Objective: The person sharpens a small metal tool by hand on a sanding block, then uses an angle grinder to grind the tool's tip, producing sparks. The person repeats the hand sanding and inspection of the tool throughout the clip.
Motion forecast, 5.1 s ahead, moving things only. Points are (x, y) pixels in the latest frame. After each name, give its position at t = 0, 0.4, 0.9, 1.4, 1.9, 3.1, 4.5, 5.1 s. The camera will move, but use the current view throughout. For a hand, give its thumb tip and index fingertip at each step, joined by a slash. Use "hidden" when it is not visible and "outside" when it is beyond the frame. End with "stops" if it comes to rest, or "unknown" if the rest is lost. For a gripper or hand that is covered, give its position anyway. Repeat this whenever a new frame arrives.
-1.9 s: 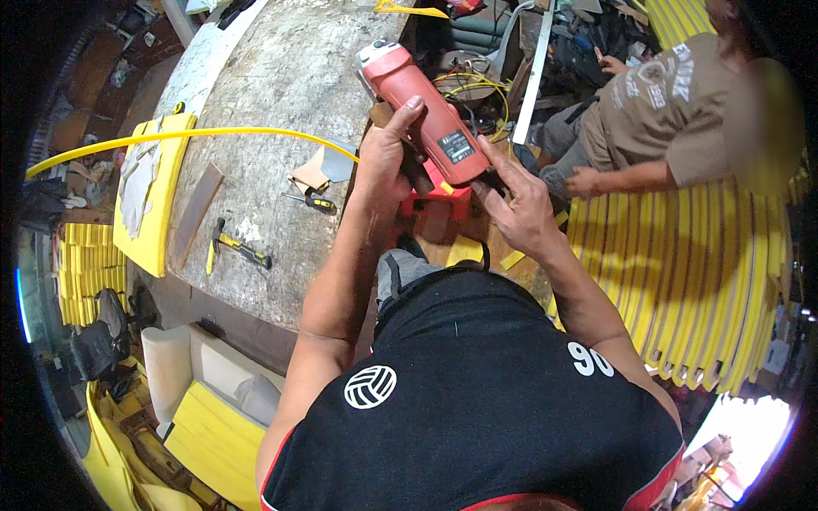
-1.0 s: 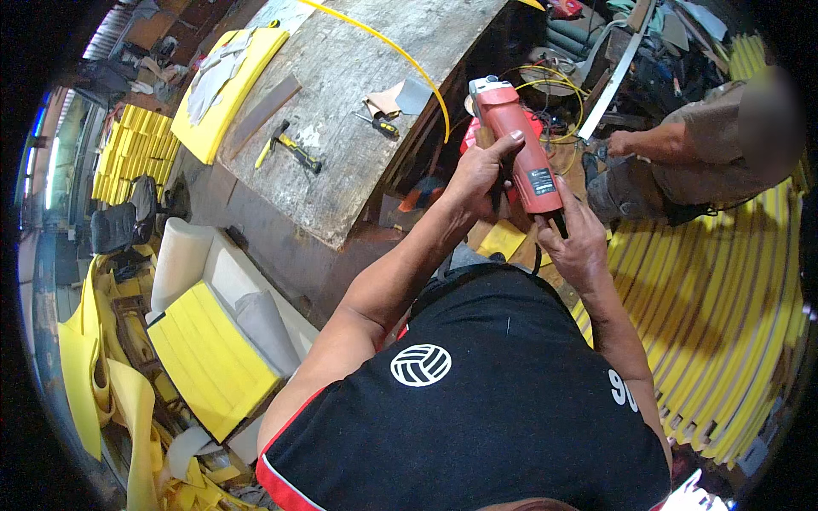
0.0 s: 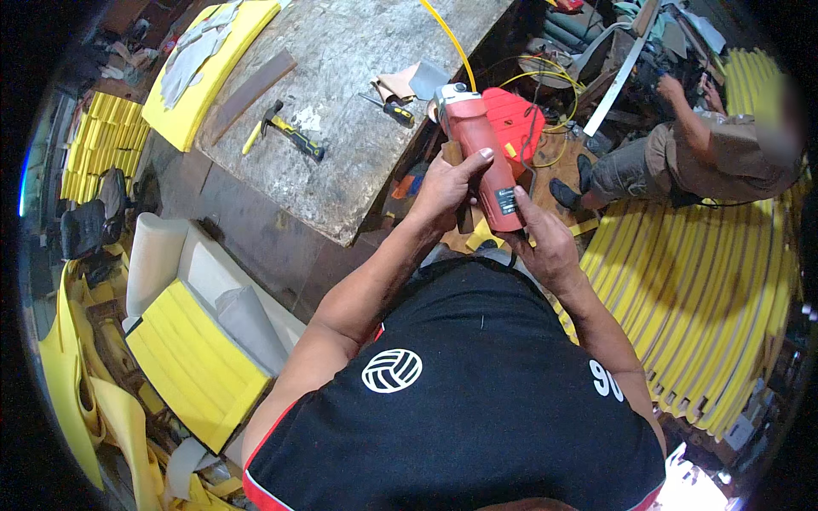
red angle grinder: (479, 156) (457, 141) (472, 143) (508, 162) (491, 209) (456, 219) stops
wooden-handled metal tool: (452, 156) (431, 141) (461, 178) (442, 185) (386, 183) (381, 170) stops
left hand: (492, 150)/(489, 150) (466, 137)/(466, 140) (478, 187)/(464, 150) (453, 195)/(443, 174) (382, 161)/(373, 163) (371, 146)/(366, 145) stops
right hand: (508, 236)/(520, 188) (484, 221)/(490, 172) (483, 143)/(473, 139) (505, 164)/(504, 156) (487, 211)/(489, 203) (456, 211)/(453, 225) stops

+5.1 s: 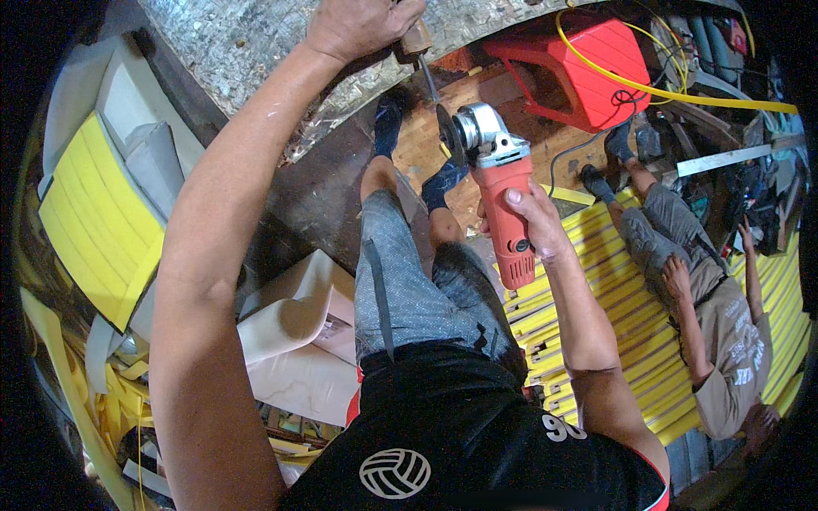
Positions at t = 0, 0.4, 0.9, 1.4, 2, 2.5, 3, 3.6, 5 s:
right hand: (508, 192)/(489, 186) (509, 192)/(489, 186) (509, 192)/(490, 185) (509, 191)/(490, 184) (508, 188)/(488, 180) (504, 188)/(488, 179) (503, 191)/(485, 183) (503, 187)/(488, 176) (505, 187)/(490, 169)

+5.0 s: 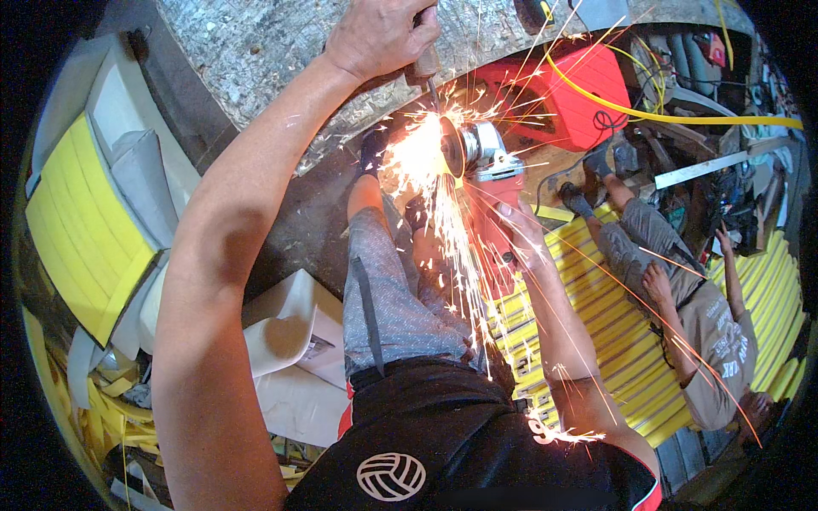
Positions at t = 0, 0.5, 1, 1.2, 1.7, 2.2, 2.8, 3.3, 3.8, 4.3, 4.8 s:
red angle grinder: (493, 204) (490, 205) (508, 246) (518, 261) (546, 293) (615, 272) (592, 327) (617, 305) (659, 258) (690, 232) (715, 235)
wooden-handled metal tool: (427, 61) (429, 61) (427, 65) (423, 64) (402, 42) (416, 122) (425, 180) (489, 207) (577, 209) (560, 170) (601, 178)
left hand: (434, 10)/(430, 3) (433, 8)/(430, 1) (435, 10)/(430, 3) (431, 15)/(424, 3) (424, 16)/(395, 41) (542, 111)/(555, 148) (445, 189)/(417, 182) (506, 209)/(487, 205) (585, 216)/(571, 209) (569, 179)/(552, 172) (608, 193)/(594, 178)
right hand: (501, 205)/(483, 188) (498, 204)/(480, 196) (517, 242)/(498, 238) (527, 259)/(507, 253) (561, 292)/(536, 280) (641, 285)/(602, 261) (608, 334)/(584, 312) (633, 306)/(612, 291) (672, 262)/(653, 246) (699, 233)/(681, 222) (728, 239)/(711, 217)

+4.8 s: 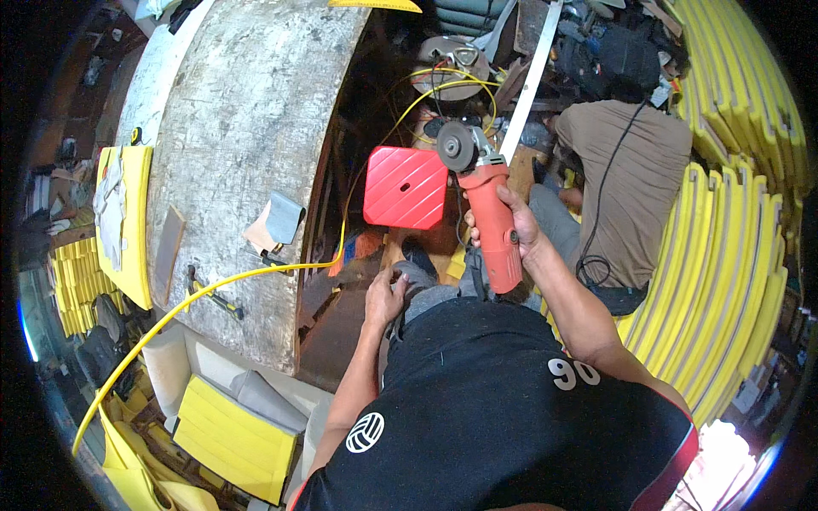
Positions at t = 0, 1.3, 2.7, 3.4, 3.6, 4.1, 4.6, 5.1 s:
red angle grinder: (487, 204) (502, 207) (620, 291) (566, 254) (562, 257) (556, 259) (498, 257) (428, 254)
wooden-handled metal tool: (395, 275) hidden (535, 156) (394, 162) (382, 162) (371, 181) (330, 188) (308, 194)
left hand: (405, 277)/(397, 275) (433, 283)/(430, 261) (525, 155)/(528, 145) (378, 224)/(378, 177) (368, 225)/(369, 179) (371, 244)/(370, 188) (326, 213)/(342, 190) (303, 214)/(314, 185)
right hand: (503, 186)/(471, 197) (521, 207)/(481, 206) (633, 322)/(595, 273) (596, 278)/(539, 251) (590, 281)/(536, 249) (582, 281)/(529, 245) (542, 259)/(470, 249) (463, 231)/(405, 242)

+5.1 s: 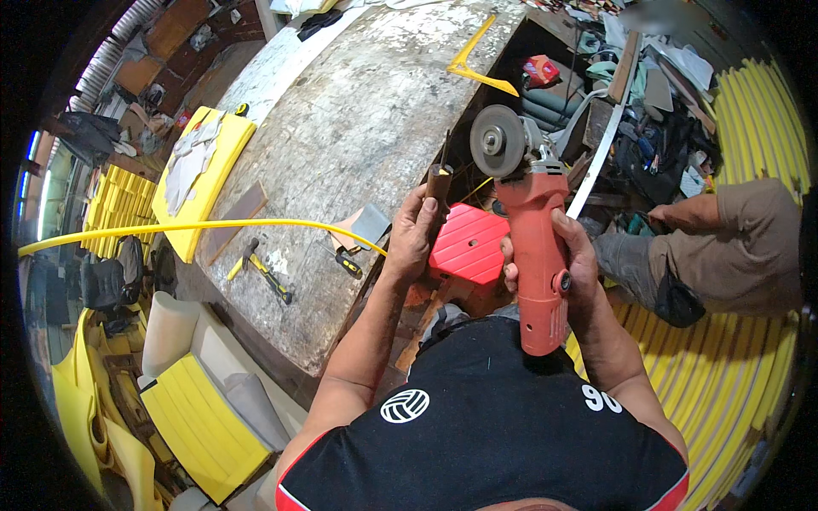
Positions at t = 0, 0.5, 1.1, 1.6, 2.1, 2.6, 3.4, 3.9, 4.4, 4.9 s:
red angle grinder: (533, 227) (525, 226) (531, 174) (517, 180) (522, 197) (542, 222) (580, 171) (610, 142) (641, 136) (650, 148)
wooden-handled metal tool: (438, 187) (434, 189) (449, 241) (481, 257) (459, 258) (440, 259) (437, 260) (461, 235) (486, 234) (496, 211)
left hand: (432, 197)/(442, 184) (429, 199)/(438, 187) (482, 253)/(472, 243) (489, 259)/(481, 230) (479, 265)/(469, 248) (440, 274)/(443, 268) (439, 270)/(438, 269) (468, 243)/(464, 242) (492, 241)/(487, 246) (503, 217)/(499, 222)
right hand: (560, 210)/(517, 220) (552, 209)/(509, 219) (544, 150)/(519, 158) (528, 146)/(505, 159) (528, 169)/(508, 184) (540, 210)/(531, 219) (577, 160)/(576, 164) (608, 132)/(616, 142) (638, 117)/(652, 134) (647, 128)/(649, 134)

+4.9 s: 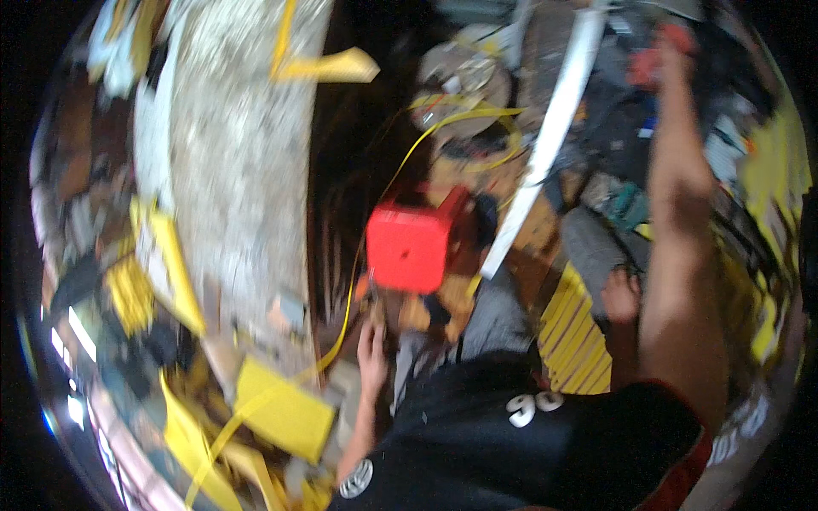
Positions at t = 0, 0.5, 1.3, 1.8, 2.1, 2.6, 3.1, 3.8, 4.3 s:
red angle grinder: (662, 57) (657, 96) (578, 291) (578, 291) (578, 291) hidden hidden hidden hidden
wooden-handled metal tool: (377, 313) (381, 309) (352, 425) (327, 437) (305, 425) (280, 387) (265, 385) (235, 330) (234, 314)
left hand: (381, 329)/(385, 321) (379, 319)/(385, 304) (358, 434)/(352, 421) (335, 442)/(333, 434) (318, 431)/(314, 428) (368, 412)/(376, 413) (303, 397)/(304, 395) (230, 336)/(216, 324) (229, 326)/(219, 313)

